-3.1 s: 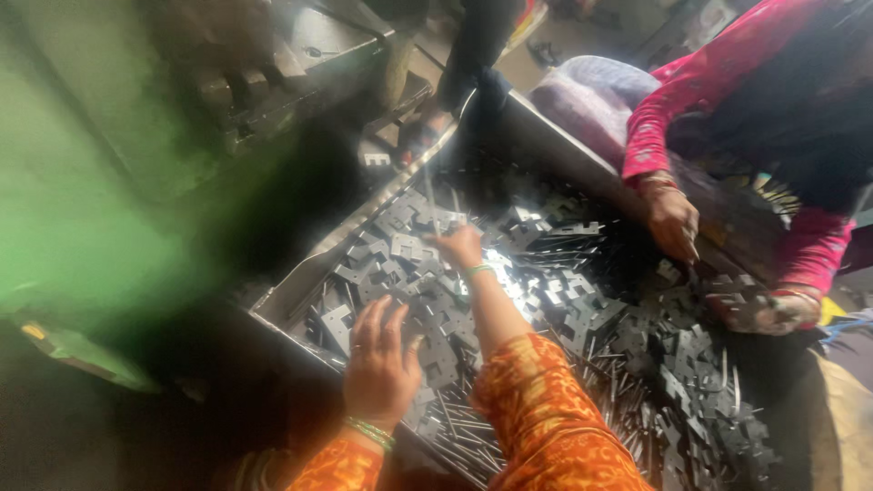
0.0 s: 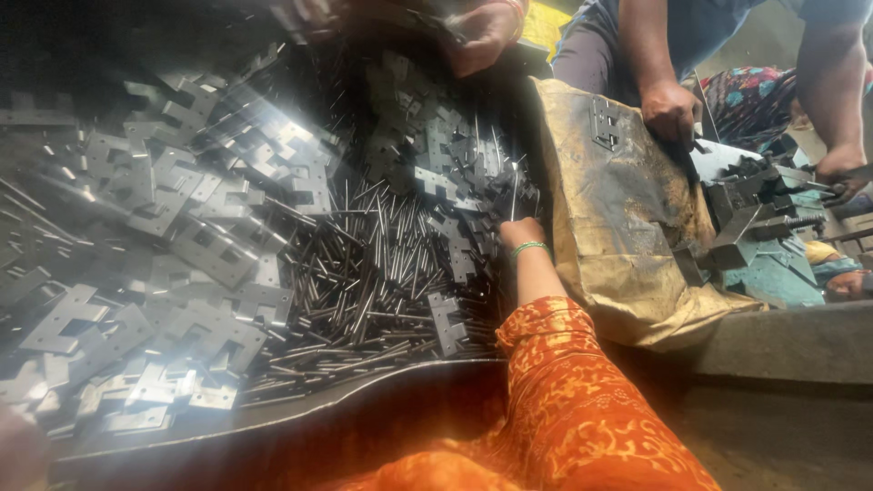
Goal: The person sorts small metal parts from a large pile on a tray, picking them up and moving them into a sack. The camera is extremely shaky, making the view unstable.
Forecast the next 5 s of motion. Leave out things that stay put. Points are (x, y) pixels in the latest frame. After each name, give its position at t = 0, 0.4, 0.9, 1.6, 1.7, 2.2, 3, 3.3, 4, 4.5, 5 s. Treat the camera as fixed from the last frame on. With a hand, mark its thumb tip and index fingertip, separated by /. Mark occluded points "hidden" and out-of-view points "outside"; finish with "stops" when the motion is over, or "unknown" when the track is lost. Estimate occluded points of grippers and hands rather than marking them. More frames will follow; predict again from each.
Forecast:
U-shaped metal wire tool: (514, 198) (526, 233) (512, 349) (498, 470) (494, 464) (511, 316) (482, 282) (478, 286) (510, 291) (521, 309) (526, 263)
right hand: (505, 223)/(523, 229) (518, 272)/(526, 274) (533, 410)/(546, 363) outside/(551, 470) outside/(547, 455) (496, 366)/(523, 332) (473, 346)/(493, 316) (474, 351)/(488, 318) (503, 333)/(502, 304) (508, 320)/(501, 298) (517, 322)/(516, 301)

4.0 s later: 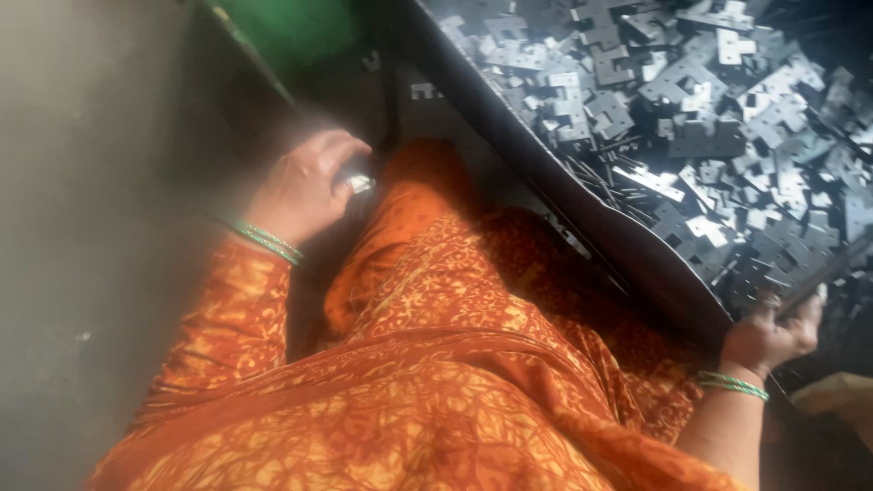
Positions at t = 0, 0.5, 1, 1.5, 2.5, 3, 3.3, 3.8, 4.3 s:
U-shaped metal wire tool: (835, 267) (831, 289) outside outside (746, 39) (769, 160) (795, 274) (761, 59) (768, 148)
left hand: (347, 183)/(364, 151) (301, 203)/(301, 156) (311, 192)/(313, 143) (511, 131)/(537, 83) (593, 81)/(599, 45) (594, 74)/(597, 42) (596, 76)/(600, 41) (592, 82)/(595, 48) (593, 78)/(594, 48)
right hand: (774, 299)/(807, 274) (798, 289)/(819, 263) (801, 303)/(821, 287) outside (755, 88)/(809, 34) (804, 225)/(839, 169) (813, 342)/(859, 301) (764, 104)/(814, 70) (821, 214)/(839, 152)

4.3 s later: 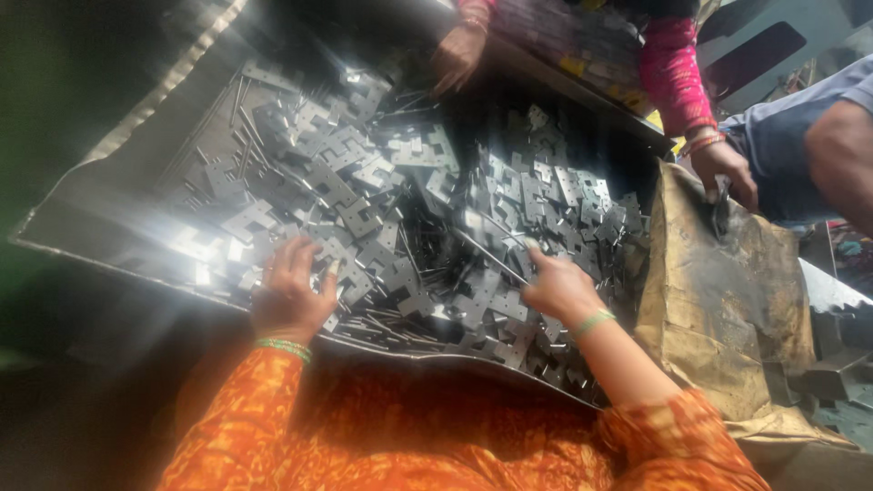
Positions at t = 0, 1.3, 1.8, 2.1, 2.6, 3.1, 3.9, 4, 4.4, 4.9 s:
U-shaped metal wire tool: (492, 244) (571, 353) (586, 307) (408, 267) (261, 306) (275, 327) stops
left hand: (329, 267)/(316, 244) (322, 277)/(308, 255) (282, 283)/(271, 264) (213, 309)/(186, 286) (115, 347)/(90, 337) (228, 261)/(212, 234) (244, 211)/(214, 181) (243, 209)/(210, 177) (238, 215)/(212, 184) (249, 222)/(234, 192)
right hand: (545, 292)/(532, 240) (602, 397)/(604, 347) (574, 367)/(599, 325) (422, 332)/(439, 268) (290, 330)/(288, 269) (418, 285)/(411, 249) outside outside (352, 264)/(335, 244) (546, 324)/(548, 304)

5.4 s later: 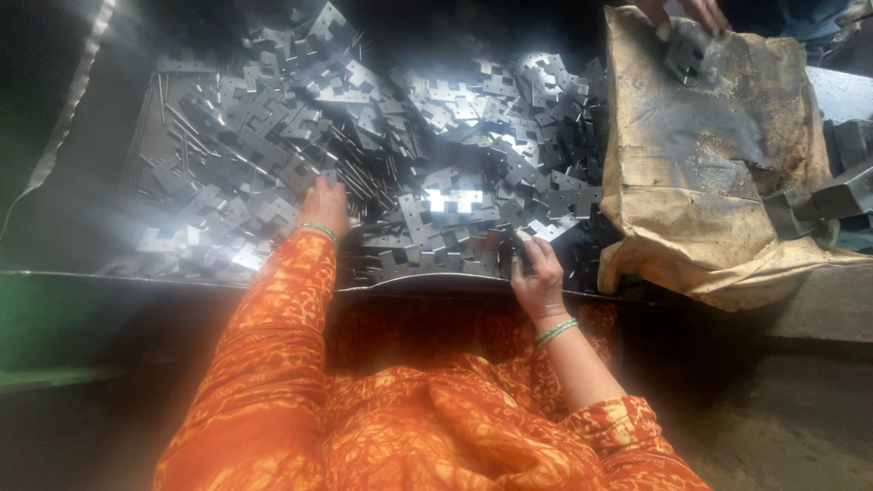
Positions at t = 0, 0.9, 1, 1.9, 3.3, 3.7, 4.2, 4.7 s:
left hand: (342, 217)/(339, 191) (313, 152)/(292, 120) (295, 129)/(285, 100) outside outside (97, 23)/outside (117, 19)/(125, 1) outside
right hand: (518, 256)/(521, 233) (466, 224)/(451, 200) (429, 243)/(409, 214) (286, 456)/(199, 413) (316, 490)/(252, 375) outside (254, 395)/(213, 333) (303, 371)/(267, 366)

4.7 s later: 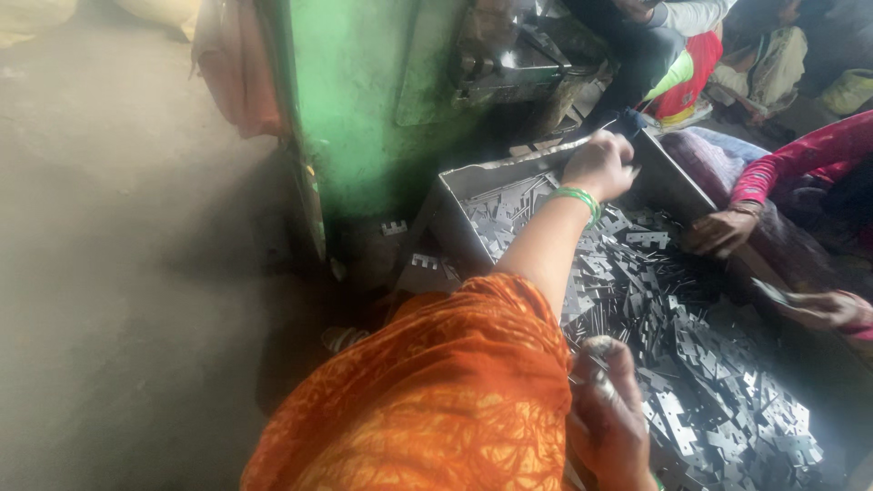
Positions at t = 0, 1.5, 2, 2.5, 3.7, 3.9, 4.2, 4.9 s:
notched steel hinge leaf: hidden hidden hidden hidden (675, 444) (692, 463) (721, 486) (625, 384)
notched steel hinge leaf with pin: hidden hidden hidden hidden (600, 303) (607, 317) (574, 326) (603, 383)
left hand: (627, 160)/(627, 151) outside unknown
right hand: (583, 386)/(574, 364) (605, 376)/(584, 335) (533, 430)/(568, 359) (585, 429)/(607, 395) (655, 458)/(670, 432) (671, 477)/(692, 454) outside/(738, 487) (627, 411)/(630, 379)

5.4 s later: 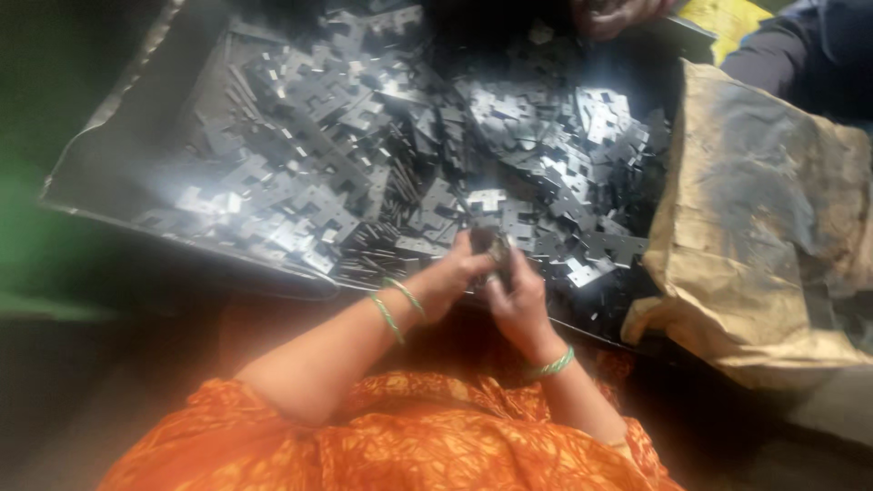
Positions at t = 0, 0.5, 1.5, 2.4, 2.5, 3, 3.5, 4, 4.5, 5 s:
notched steel hinge leaf: (496, 256) (859, 213) (752, 223) hidden hidden hidden hidden hidden hidden hidden
notched steel hinge leaf with pin: (483, 245) (846, 210) (744, 223) hidden hidden hidden hidden hidden hidden hidden
notched steel hinge leaf: hidden hidden (545, 225) (597, 248) (581, 236) (520, 218) (758, 223) stops
notched steel hinge leaf with pin: hidden hidden hidden (426, 182) (413, 184) (501, 213) (772, 229) stops
notched steel hinge leaf: hidden hidden hidden hidden hidden hidden hidden (541, 273) (595, 262) (575, 241)
left hand: (490, 250)/(491, 239) (369, 194)/(369, 177) (441, 198)/(446, 196) (446, 190)/(450, 180) (437, 188)/(438, 181) (432, 224)/(426, 213) (327, 228)/(305, 200) (372, 176)/(373, 162) (440, 190)/(459, 170) (463, 198)/(472, 184)
right hand: (487, 279)/(490, 242) (822, 221)/(838, 206) (550, 237)/(552, 216) (618, 233)/(621, 223) (596, 233)/(603, 211) (534, 248)/(531, 217) (684, 241)/(684, 210) (560, 267)/(549, 254) (609, 286)/(610, 269) (567, 262)/(579, 229)

